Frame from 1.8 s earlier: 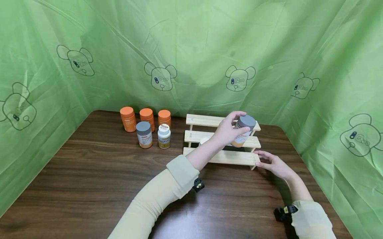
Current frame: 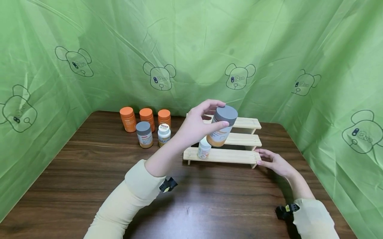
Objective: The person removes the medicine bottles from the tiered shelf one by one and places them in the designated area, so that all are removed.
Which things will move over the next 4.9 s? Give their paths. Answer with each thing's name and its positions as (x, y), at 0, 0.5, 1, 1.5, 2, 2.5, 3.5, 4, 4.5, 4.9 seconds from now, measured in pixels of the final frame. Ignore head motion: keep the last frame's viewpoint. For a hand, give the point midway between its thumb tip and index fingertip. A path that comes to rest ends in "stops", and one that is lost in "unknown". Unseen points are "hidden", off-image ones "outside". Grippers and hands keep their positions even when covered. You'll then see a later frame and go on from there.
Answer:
large gray-lidded supplement bottle: (221, 126) (208, 125) (193, 124) (174, 124) (152, 121) (133, 122) (120, 127) (123, 132) stops
left hand: (227, 113) (210, 112) (193, 113) (171, 113) (146, 111) (127, 113) (112, 119) (116, 125) stops

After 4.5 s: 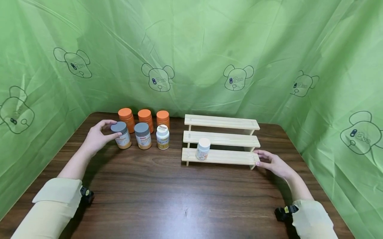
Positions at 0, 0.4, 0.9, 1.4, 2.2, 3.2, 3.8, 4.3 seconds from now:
left hand: (115, 127) (116, 127) (117, 121) (132, 121) (163, 127) (197, 137) (205, 143) (208, 145)

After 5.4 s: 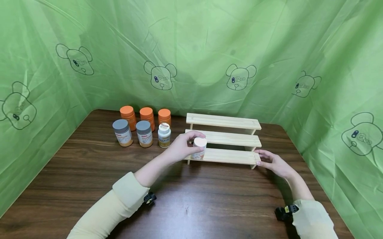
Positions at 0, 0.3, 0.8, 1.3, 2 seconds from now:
small white medicine bottle: (199, 149) (195, 148) (185, 148) (176, 149) (164, 150)
left hand: (204, 144) (199, 144) (189, 143) (179, 145) (166, 146)

